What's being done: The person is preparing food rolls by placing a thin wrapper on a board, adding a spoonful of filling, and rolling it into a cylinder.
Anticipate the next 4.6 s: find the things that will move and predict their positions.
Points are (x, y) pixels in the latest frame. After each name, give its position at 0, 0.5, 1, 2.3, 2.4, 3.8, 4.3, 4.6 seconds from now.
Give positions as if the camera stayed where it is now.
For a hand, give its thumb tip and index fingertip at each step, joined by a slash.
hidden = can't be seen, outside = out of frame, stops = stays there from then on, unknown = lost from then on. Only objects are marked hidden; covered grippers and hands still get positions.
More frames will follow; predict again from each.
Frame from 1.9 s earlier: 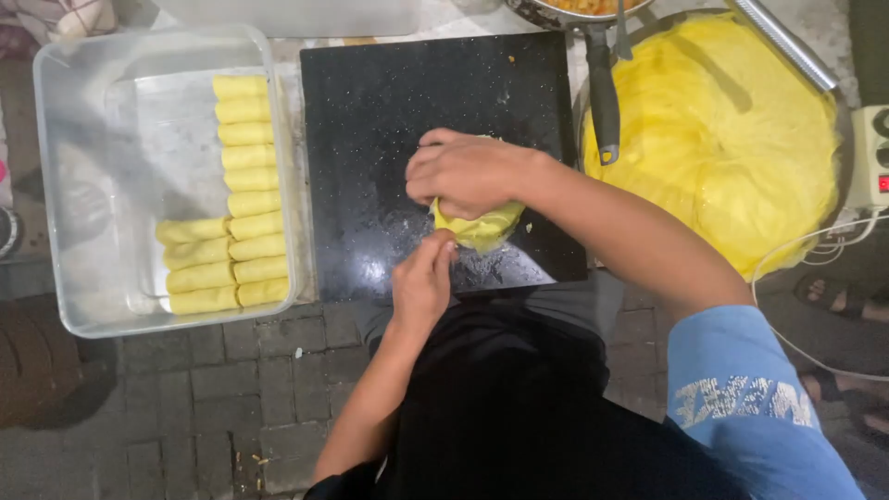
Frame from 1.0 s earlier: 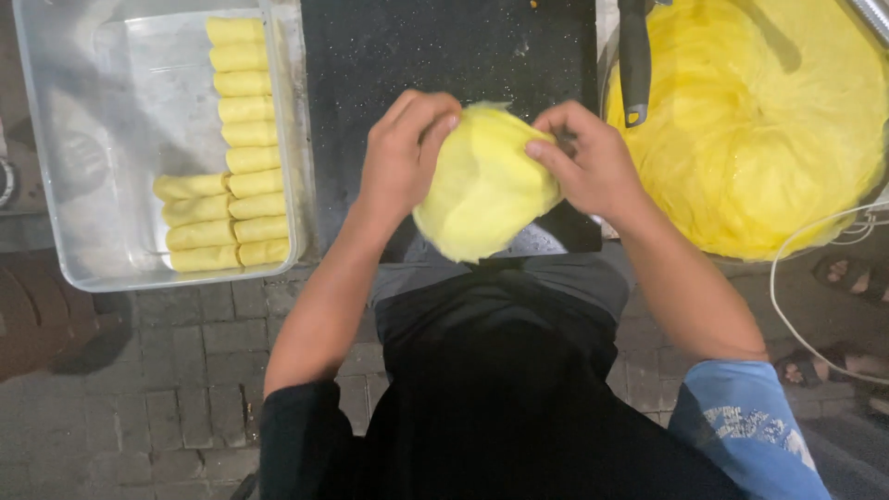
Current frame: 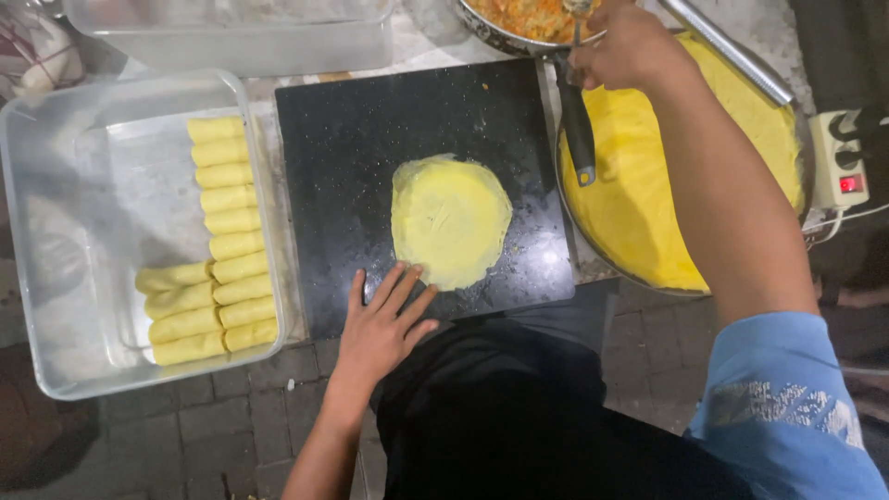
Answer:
metal spoon: (578, 19) (575, 5) (561, 5) (583, 59) (575, 109) (502, 244) (513, 249) (491, 252)
spoonful of orange vegetable filling: hidden hidden hidden (547, 51) (539, 92) (442, 255) (453, 252) (441, 254)
left hand: (437, 321)/(435, 287) (429, 299)/(425, 278) (428, 296)/(425, 279) (427, 297)/(422, 278) (426, 295)/(421, 276) (444, 271)/(432, 239) (450, 258)/(461, 249) (438, 265)/(438, 251)
right hand: (577, 56)/(591, 28) (589, 53)/(594, 29) (640, 41)/(611, 20) (612, 87)/(605, 73) (600, 129)/(598, 121) (561, 267)/(550, 263) (564, 268)/(554, 264) (541, 269)/(531, 265)

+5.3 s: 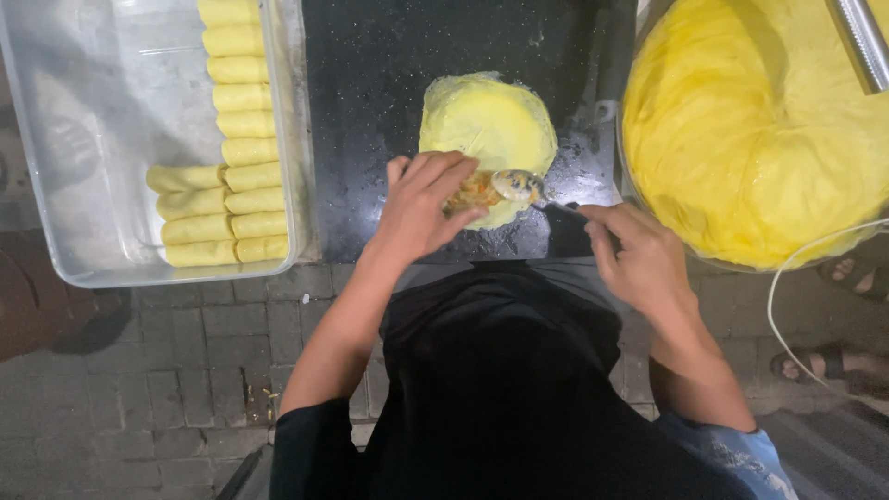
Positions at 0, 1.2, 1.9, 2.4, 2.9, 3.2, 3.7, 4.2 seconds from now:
metal spoon: (538, 196) (559, 190) (549, 194) (548, 192) (555, 191) (555, 185) (568, 148) hidden
left hand: (484, 208)/(479, 169) (452, 204)/(459, 183) (458, 201)/(467, 184) (461, 174)/(466, 163) (506, 208)/(504, 198) (485, 205)/(480, 195) (462, 211)/(459, 198) (463, 215)/(464, 202)
right hand: (594, 222)/(582, 214) (622, 221)/(610, 215) (605, 219)/(595, 213) (604, 216)/(595, 210) (607, 221)/(598, 209) (612, 219)/(603, 207) (621, 194)/(610, 171) outside

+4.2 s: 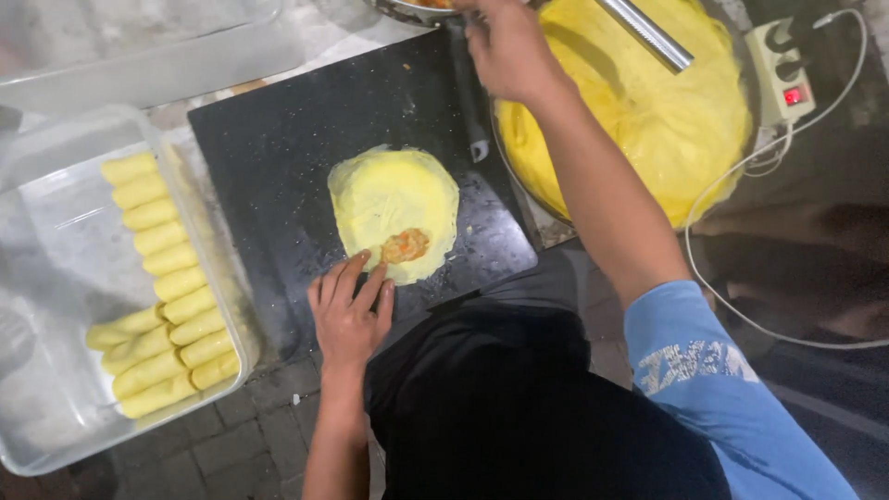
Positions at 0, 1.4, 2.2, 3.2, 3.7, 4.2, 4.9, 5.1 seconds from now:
thin yellow wrapper: (394, 212) (389, 209) (384, 202) (387, 204) (380, 203) (379, 201) stops
left hand: (388, 279)/(385, 267) (396, 266)/(388, 268) (362, 237)/(352, 223) (350, 265)/(348, 261) (395, 254)/(395, 245) (392, 251)/(394, 235) (381, 231)/(352, 205) (385, 241)/(372, 219)
right hand: (474, 24)/(455, 7) (421, 265)/(423, 253) (430, 209)/(419, 204) (451, 234)/(447, 229) (414, 259)/(407, 245) (413, 247)/(394, 233) (405, 213)/(402, 183) (402, 230)/(398, 209)

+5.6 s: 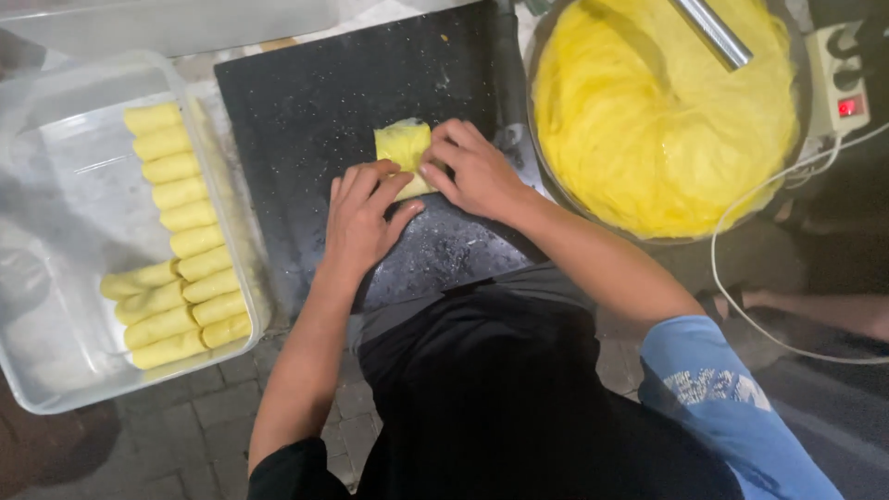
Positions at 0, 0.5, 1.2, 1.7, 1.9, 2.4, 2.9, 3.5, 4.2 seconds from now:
thin yellow wrapper: (406, 158) (401, 156) (404, 143) (394, 133) (396, 132) (412, 175) (312, 298) (118, 240) (139, 263)
left hand: (422, 204)/(409, 181) (406, 174)/(403, 166) (396, 155)/(395, 137) (382, 137)/(385, 122) (397, 149)/(387, 115) (411, 196)/(405, 161) (328, 308)/(328, 274) (128, 250)/(113, 221) (156, 248)/(157, 218)
right hand: (423, 168)/(427, 164) (424, 178)/(420, 165) (412, 159)/(406, 142) (408, 116)/(399, 108) (398, 147)/(396, 105) (425, 184)/(415, 145) (440, 274)/(430, 221) (471, 242)/(470, 218) (474, 237)/(472, 217)

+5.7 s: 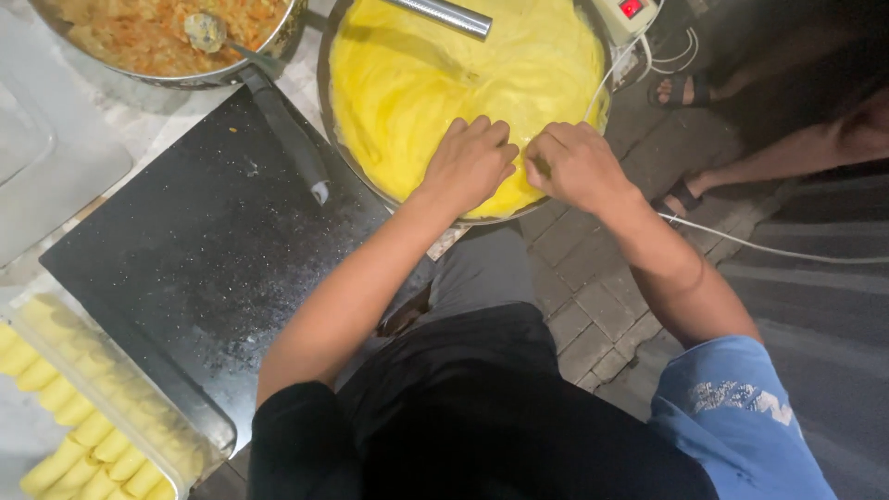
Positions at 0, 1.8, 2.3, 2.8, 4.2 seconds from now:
thin yellow wrapper: (507, 160) hidden (341, 237) (233, 350) (290, 344)

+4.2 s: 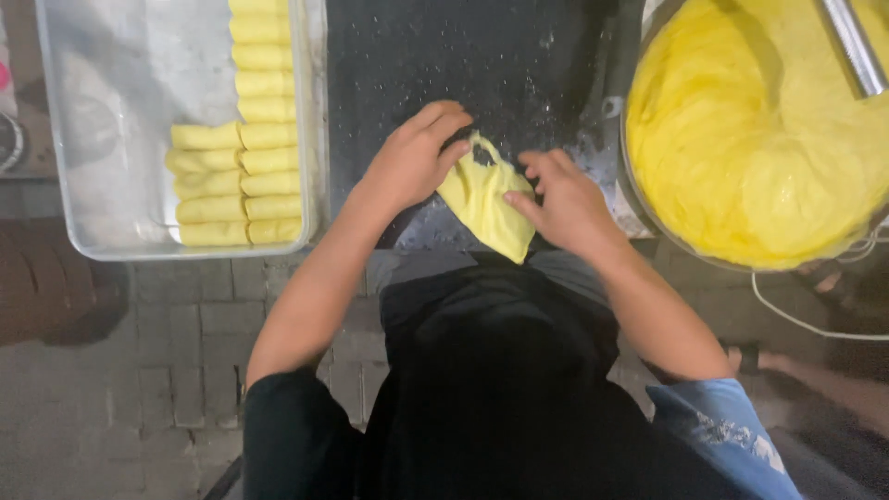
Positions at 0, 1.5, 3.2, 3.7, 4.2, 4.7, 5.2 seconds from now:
thin yellow wrapper: (489, 199) (487, 140) (488, 150) stops
left hand: (468, 147)/(469, 124) (471, 206)/(476, 198) (453, 210)/(447, 200) stops
right hand: (511, 200)/(526, 161) (547, 173)/(532, 166) unknown

